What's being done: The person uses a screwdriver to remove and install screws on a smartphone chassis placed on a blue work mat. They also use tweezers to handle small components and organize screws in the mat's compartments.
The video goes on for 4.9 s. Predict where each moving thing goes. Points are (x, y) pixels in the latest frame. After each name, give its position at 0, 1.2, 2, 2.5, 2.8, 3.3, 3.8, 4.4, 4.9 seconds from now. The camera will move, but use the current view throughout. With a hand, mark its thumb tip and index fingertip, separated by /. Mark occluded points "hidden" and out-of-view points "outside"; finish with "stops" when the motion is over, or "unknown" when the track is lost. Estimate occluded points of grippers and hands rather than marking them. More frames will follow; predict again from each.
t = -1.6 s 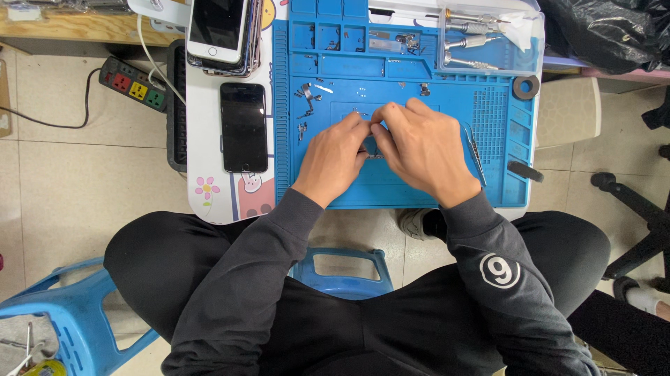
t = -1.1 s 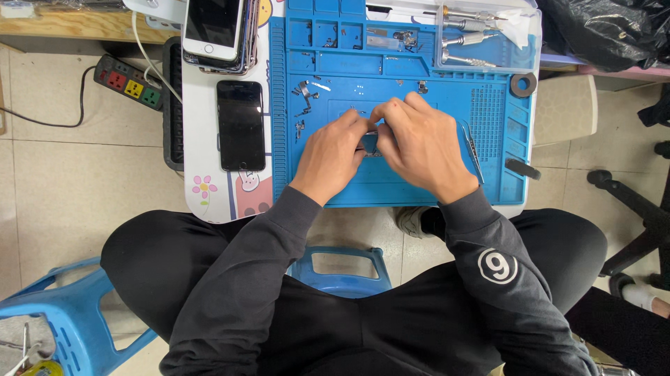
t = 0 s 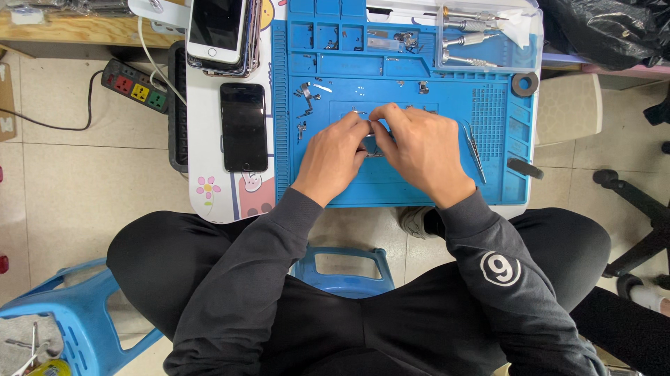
silver smartphone chassis: (370, 145) (383, 147) (383, 143) (384, 144) (383, 145) (383, 146) (405, 98) (401, 99) (399, 94)
light blue precision screwdriver: hidden (476, 126) (528, 115) (525, 114) (527, 117) (532, 128) stops
left hand: (362, 150)/(366, 138) (370, 155)/(374, 140) (375, 150)/(371, 137) (371, 148)/(371, 138) (372, 153)/(372, 143) (370, 157)/(374, 134) (393, 136)/(390, 118) (382, 133)/(374, 100) (368, 120)/(366, 95)
right hand: (378, 122)/(378, 117) (465, 110)/(475, 116) (522, 126)/(531, 112) (520, 124)/(530, 112) (477, 115)/(473, 101) (409, 141)/(406, 136) (419, 131)/(420, 123) (407, 133)/(420, 104) (408, 136)/(399, 134)

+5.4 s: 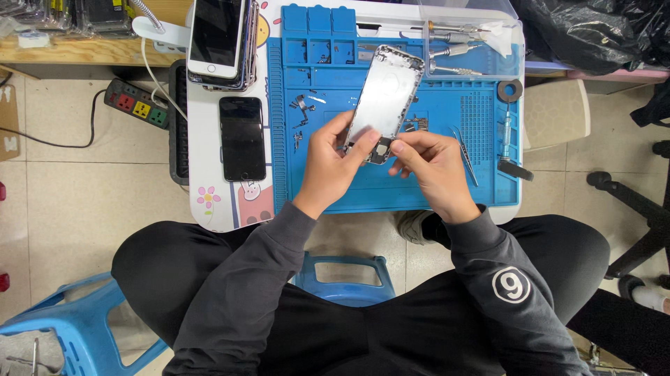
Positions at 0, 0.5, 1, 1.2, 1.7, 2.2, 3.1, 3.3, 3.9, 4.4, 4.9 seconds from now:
silver smartphone chassis: (383, 104) (377, 105) (379, 109) (379, 109) (375, 141) (372, 150) (371, 150) (372, 149) (371, 147) stops
curved metal tweezers: (467, 158) (467, 158) (467, 158) (467, 158) (464, 151) (463, 135) (426, 78) (414, 73) (403, 72) (421, 124) (376, 165)
left hand: (378, 133)/(373, 108) (376, 128)/(384, 131) (375, 132)/(381, 129) (374, 134)/(381, 127) (358, 150)/(368, 140) (350, 153)/(362, 149) (339, 152)/(360, 145) (338, 148)/(360, 146) (340, 153)/(361, 143) (343, 155)/(359, 131) (343, 154)/(357, 126)
right hand: (394, 144)/(388, 143) (400, 142)/(389, 144) (396, 145)/(385, 153) (396, 144)/(386, 153) (465, 140)/(474, 135) (469, 145)/(472, 142) (416, 77)/(414, 71) (408, 70)/(404, 66) (400, 66)/(398, 66) (426, 124)/(415, 118) (384, 165)/(376, 163)

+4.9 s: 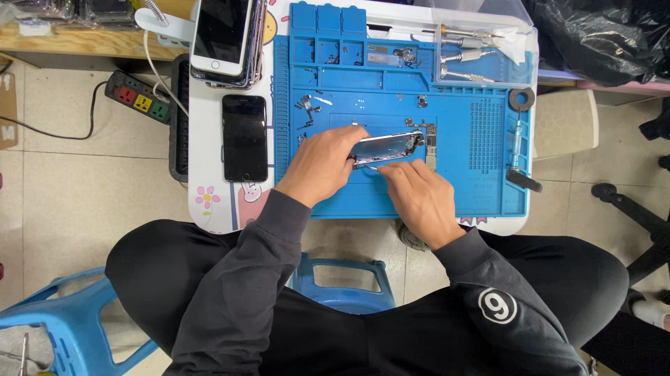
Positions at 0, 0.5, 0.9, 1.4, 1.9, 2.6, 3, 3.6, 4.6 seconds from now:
curved metal tweezers: (383, 173) (380, 171) (381, 172) (385, 170) (396, 175) (391, 172) (387, 169) (403, 162) (396, 179)
left hand: (349, 160)/(365, 132) (351, 162)/(366, 133) (357, 161)/(366, 141) (358, 161)/(364, 149) stops
right hand: (391, 173)/(382, 171) (389, 173)/(381, 170) (388, 174)/(381, 169) (391, 171)/(385, 166) (393, 171)/(387, 167) (390, 170)/(387, 166) (394, 170)/(387, 162) (409, 164)/(401, 161) (393, 176)/(388, 175)

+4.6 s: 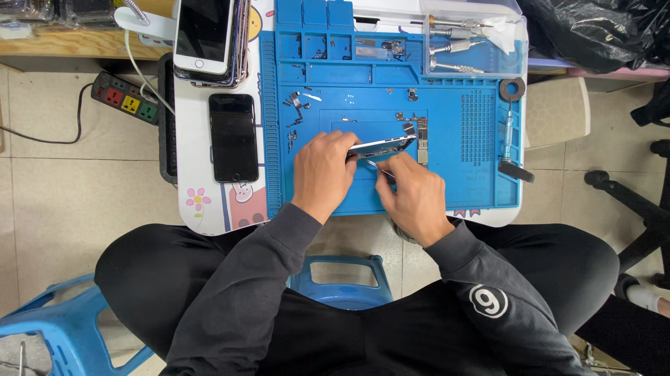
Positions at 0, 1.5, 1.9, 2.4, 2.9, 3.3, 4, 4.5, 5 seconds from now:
light blue precision screwdriver: (508, 132) (508, 132) (508, 132) (508, 132) (508, 132) (511, 125) (495, 98) (458, 107) (442, 116)
curved metal tweezers: (387, 173) (387, 172) (403, 173) (475, 149) (466, 157) stops
left hand: (351, 157)/(358, 148) (350, 158)/(357, 149) (349, 161)/(358, 148) (352, 165)/(359, 147) (351, 157)/(360, 149) (351, 154)/(359, 145) (340, 156)/(362, 146) (344, 157)/(365, 152) (356, 172)/(366, 153)
right hand: (385, 171)/(380, 169) (383, 169)/(379, 166) (393, 172)/(393, 169) (474, 152)/(472, 144) (480, 137)/(494, 137) (505, 134)/(510, 139) (511, 100)/(490, 102) (457, 110)/(441, 113) (445, 113)/(425, 116)

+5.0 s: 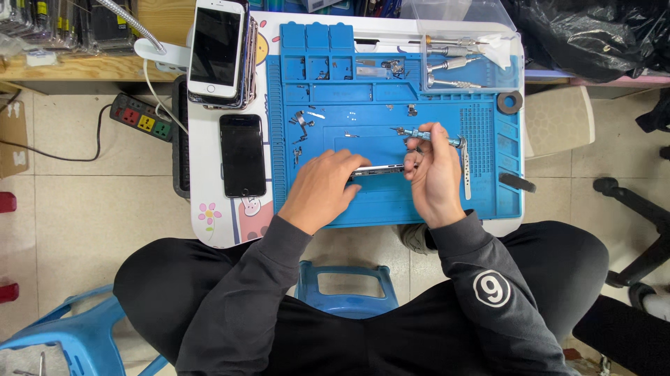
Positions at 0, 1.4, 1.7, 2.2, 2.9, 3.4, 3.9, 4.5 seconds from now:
light blue precision screwdriver: (429, 137) (456, 144) (457, 145) (458, 145) (455, 148) (454, 149) (445, 145) (431, 144)
left hand: (358, 185)/(366, 167) (393, 77)/(385, 93) (391, 74)/(389, 84) (389, 76)/(383, 93) (386, 84)/(386, 91) (391, 86)/(391, 76) (376, 145)/(356, 171) (386, 156)/(384, 153)
right hand: (441, 128)/(423, 131) (435, 131)/(417, 135) (435, 132)/(417, 134) (433, 132)/(415, 134) (435, 132)/(418, 135) (435, 133)/(418, 135) (430, 132)/(412, 134) (425, 132)/(408, 136)

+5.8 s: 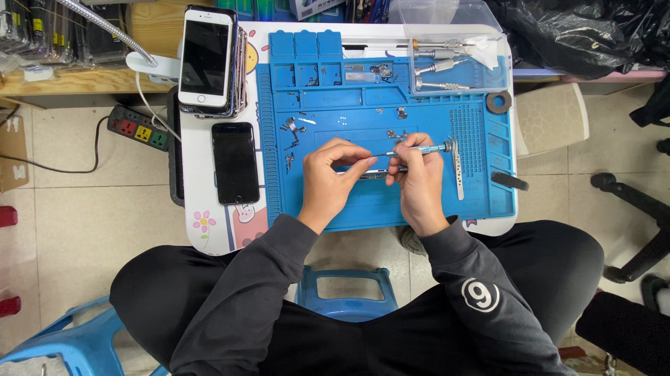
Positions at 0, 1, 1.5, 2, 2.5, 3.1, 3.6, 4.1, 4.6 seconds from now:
silver smartphone chassis: (368, 174) (370, 175) (364, 174) (363, 175) (365, 173) (359, 173) (354, 173) stops
light blue precision screwdriver: (415, 150) (414, 150) (411, 150) (409, 144) (415, 148) (382, 170) (374, 171) stops
left hand: (375, 157)/(372, 152) (373, 161)/(375, 155) (370, 177)/(368, 149) (345, 179)/(355, 170) (345, 180)/(351, 168) (344, 177)/(349, 170) stops
right hand: (400, 147)/(404, 147) (398, 147)/(401, 148) (399, 146)/(404, 147) (423, 134)/(404, 139) (419, 136)/(420, 142) (371, 162)/(376, 169) (362, 164)/(367, 172) stops

